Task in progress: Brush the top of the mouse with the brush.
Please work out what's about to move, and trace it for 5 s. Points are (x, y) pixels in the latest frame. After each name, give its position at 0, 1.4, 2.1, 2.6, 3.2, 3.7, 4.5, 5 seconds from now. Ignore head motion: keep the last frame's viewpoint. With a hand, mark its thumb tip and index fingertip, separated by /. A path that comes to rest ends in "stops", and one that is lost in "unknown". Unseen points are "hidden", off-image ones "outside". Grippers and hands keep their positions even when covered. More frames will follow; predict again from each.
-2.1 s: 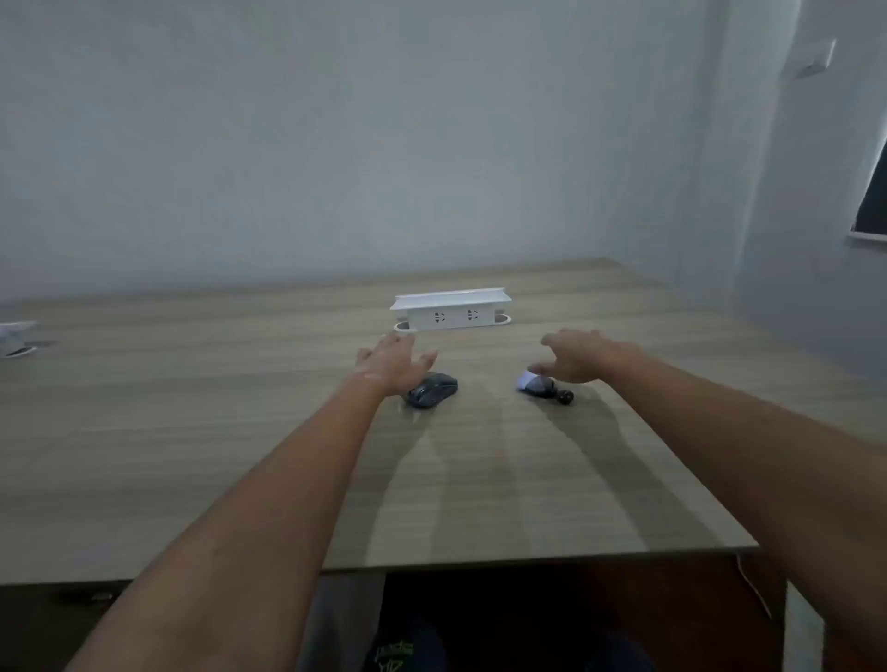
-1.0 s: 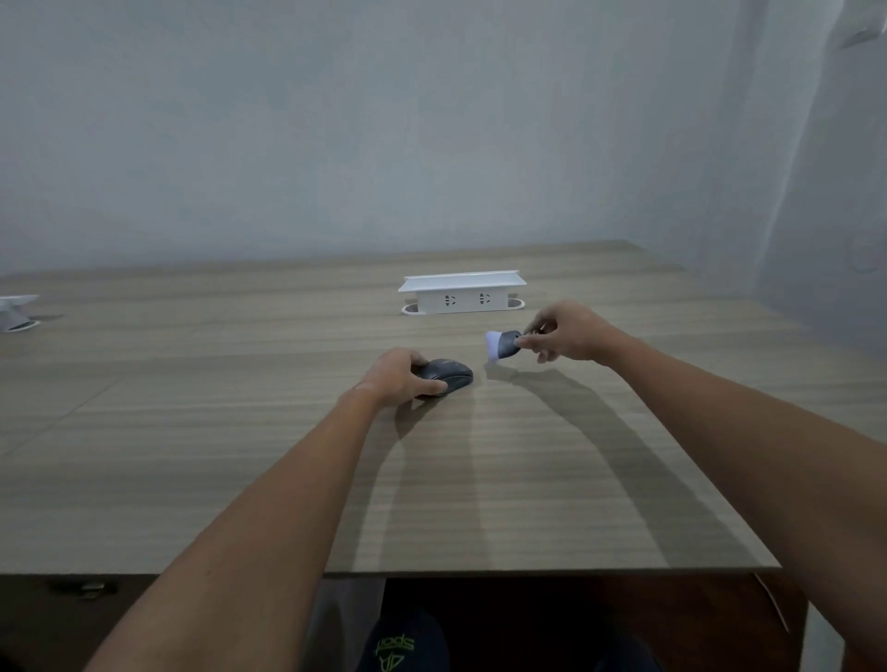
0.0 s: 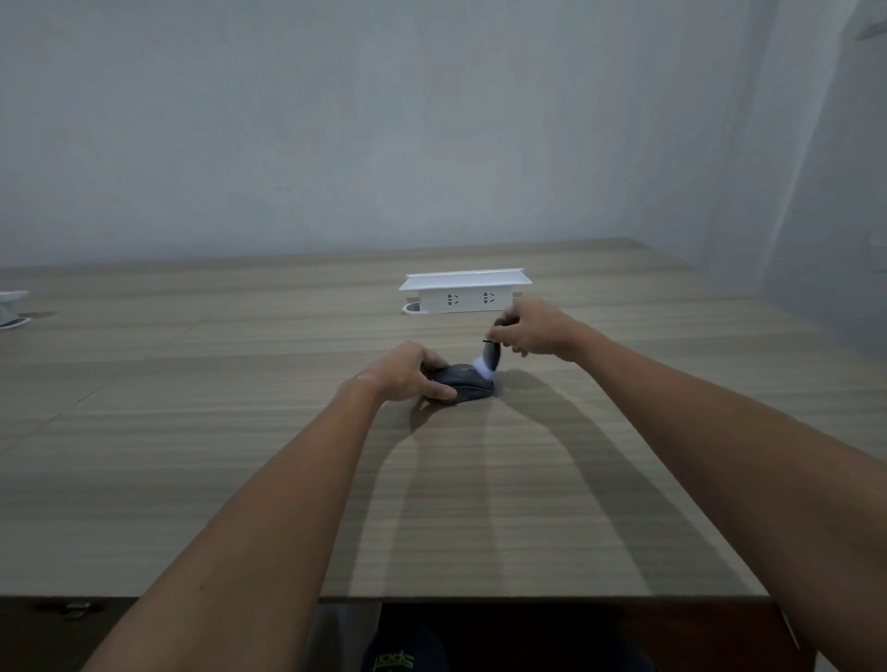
black brush with pale purple bristles: (492, 353) (481, 348) (511, 360) (497, 359) (509, 361) (509, 361) (507, 359) (480, 353)

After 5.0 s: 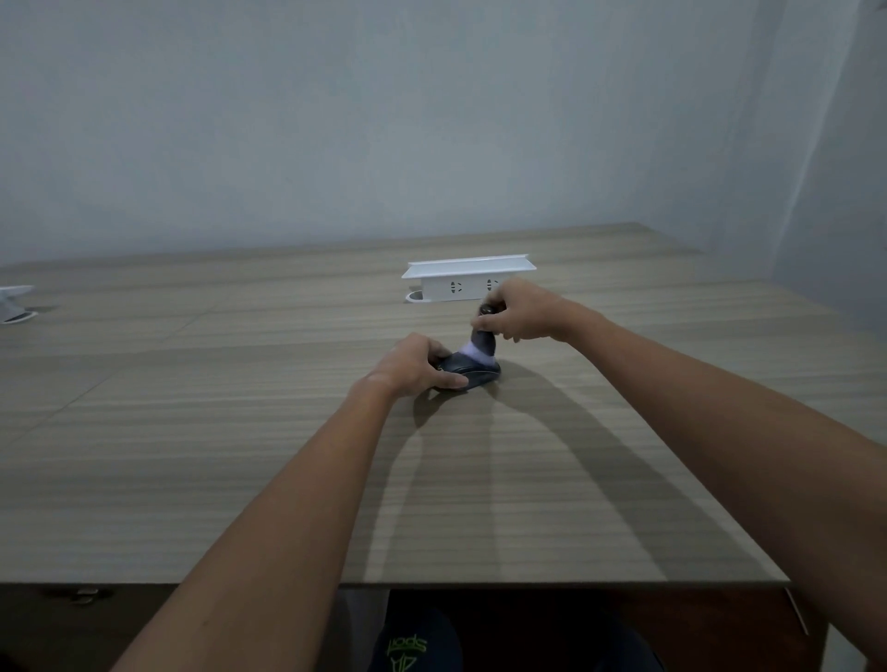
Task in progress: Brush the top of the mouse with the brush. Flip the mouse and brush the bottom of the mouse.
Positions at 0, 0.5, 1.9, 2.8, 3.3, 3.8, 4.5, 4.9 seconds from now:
black brush with pale purple bristles: (482, 339) (482, 339) (483, 343) (503, 348) (493, 344) (504, 331) (504, 337) (507, 341)
left hand: (465, 383)/(458, 372) (465, 383)/(457, 370) (469, 382)/(456, 372) (470, 381)/(452, 375) (450, 342)/(443, 368) (443, 382)/(455, 341) (469, 388)/(475, 353) (472, 393)/(469, 355)
right hand: (481, 323)/(488, 333) (482, 325)/(491, 335) (482, 332)/(485, 339) (502, 332)/(508, 343) (489, 326)/(497, 338) (502, 309)/(504, 317) (502, 314)/(505, 326) (504, 321)/(507, 330)

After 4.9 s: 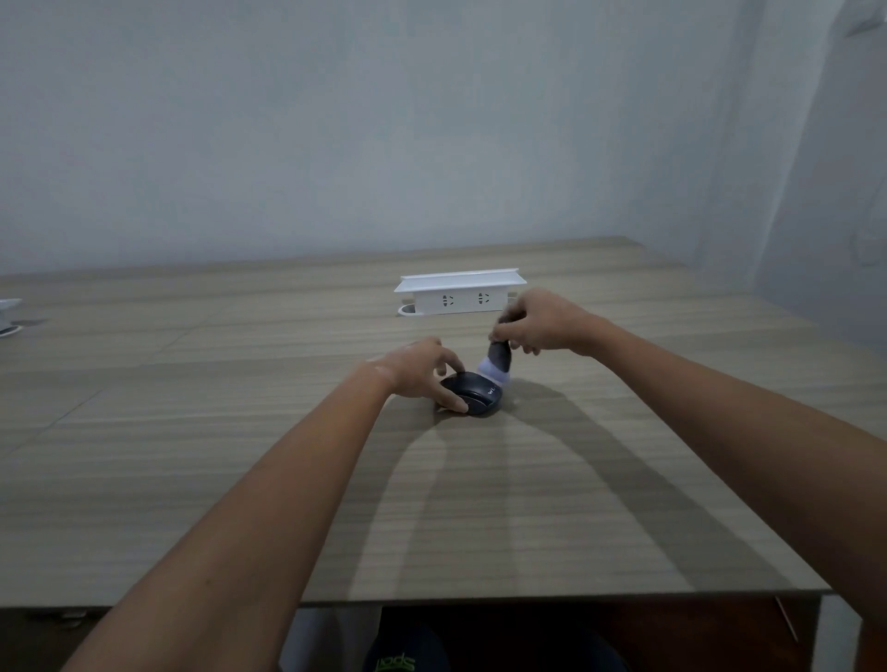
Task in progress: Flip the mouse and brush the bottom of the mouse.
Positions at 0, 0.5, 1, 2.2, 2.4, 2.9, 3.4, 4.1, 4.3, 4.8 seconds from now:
black brush with pale purple bristles: (499, 355) (512, 362) (491, 367) (493, 363) (514, 360) (519, 368) (508, 371) (498, 391) (504, 379) (502, 382)
left hand: (466, 406)/(462, 369) (472, 405)/(455, 379) (473, 406)/(455, 381) (481, 410)/(449, 386) (488, 406)/(442, 394) (470, 378)/(479, 369) (470, 371)/(482, 363) (470, 368)/(478, 360) stops
right hand: (496, 336)/(499, 344) (504, 348)/(507, 355) (493, 350)/(497, 356) (489, 342)/(506, 354) (505, 342)/(520, 353) (523, 354)/(524, 361) (520, 360)/(527, 359) (501, 380)/(510, 382) (507, 364)/(512, 374) (508, 368)/(507, 379)

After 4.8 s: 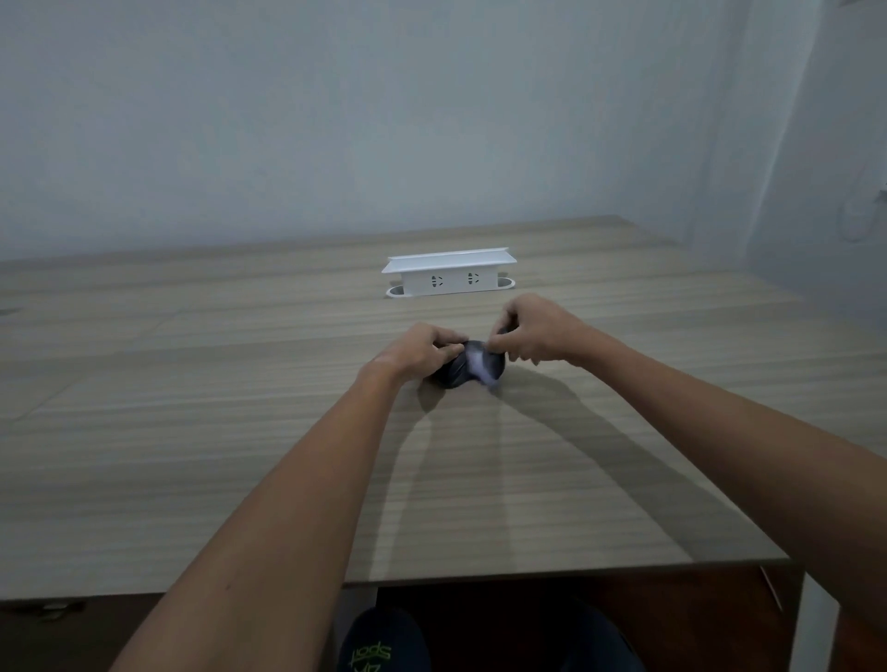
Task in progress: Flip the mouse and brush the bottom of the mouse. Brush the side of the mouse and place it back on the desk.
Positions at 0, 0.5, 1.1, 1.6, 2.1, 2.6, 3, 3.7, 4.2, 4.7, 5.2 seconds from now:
black brush with pale purple bristles: (492, 360) (495, 353) (488, 354) (498, 338) (489, 359) (506, 340) (506, 346) (500, 345) (510, 338) (515, 356) (506, 367)
left hand: (459, 349)/(464, 341) (460, 347)/(466, 339) (460, 348)/(466, 341) (460, 347)/(467, 340) (460, 348)/(467, 340) (460, 348)/(467, 340) (460, 349)/(466, 340) (449, 351)/(456, 348) (450, 394)/(473, 346) (452, 386)/(463, 348) (449, 385)/(463, 346)
right hand: (498, 346)/(497, 358) (497, 336)/(495, 348) (491, 334)/(490, 346) (500, 321)/(498, 337) (495, 337)/(499, 342) (504, 322)/(508, 323) (504, 322)/(511, 321) (500, 319)/(513, 321) (513, 314)/(519, 319) (512, 337)/(517, 342) (499, 348)/(504, 347)

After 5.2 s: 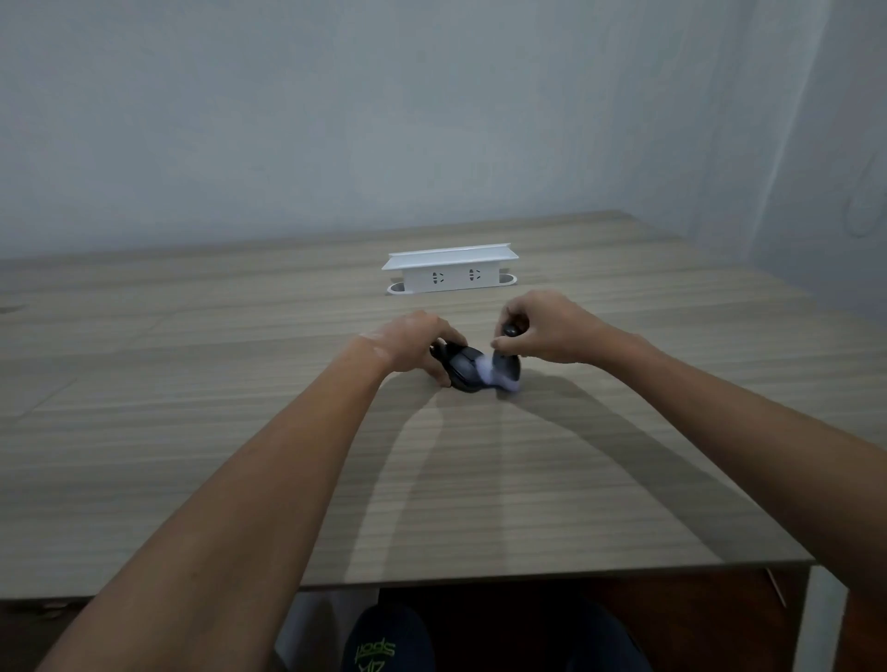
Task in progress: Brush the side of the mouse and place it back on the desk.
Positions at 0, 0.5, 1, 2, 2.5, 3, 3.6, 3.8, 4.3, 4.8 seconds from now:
black computer mouse: (462, 367) (461, 367) (464, 367) (460, 367) (466, 365) (460, 369) (453, 368) (454, 368) (441, 371) (452, 367)
black brush with pale purple bristles: (506, 364) (493, 362) (514, 349) (492, 351) (510, 347) (501, 348) (497, 355) (504, 355) (464, 371) (496, 357)
left hand: (449, 383)/(463, 344) (448, 382)/(463, 342) (449, 382)/(462, 343) (449, 382)/(462, 342) (451, 383)/(458, 344) (454, 356)/(450, 363) (452, 347)/(455, 355) (451, 345)/(455, 353) (456, 344)/(457, 354) (455, 346)/(458, 346)
right hand: (499, 345)/(504, 345) (489, 343)/(494, 343) (502, 331)/(506, 332) (492, 334)/(497, 335) (506, 334)/(508, 334) (505, 330)/(508, 334) (499, 337)/(505, 340) (500, 336)/(503, 337) (462, 348)/(469, 352) (490, 333)/(495, 334)

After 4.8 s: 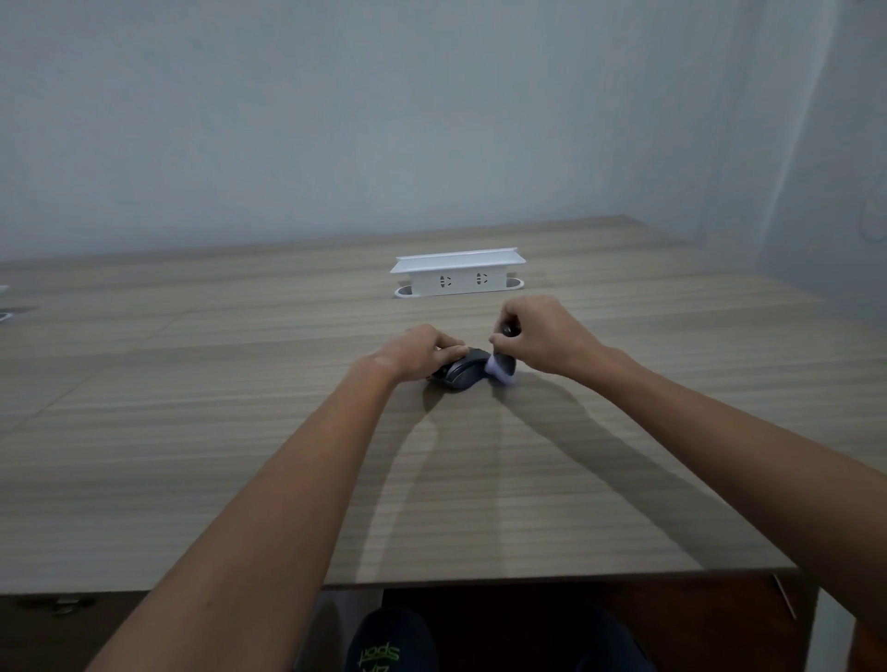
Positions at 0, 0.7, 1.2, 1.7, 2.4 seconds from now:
black brush with pale purple bristles: (504, 360) (478, 364) (512, 357) (473, 371) (540, 347)
right hand: (498, 337)/(503, 338) (479, 342)/(486, 347) (503, 338)/(505, 339) (474, 351)/(478, 351) (552, 333)/(561, 342)

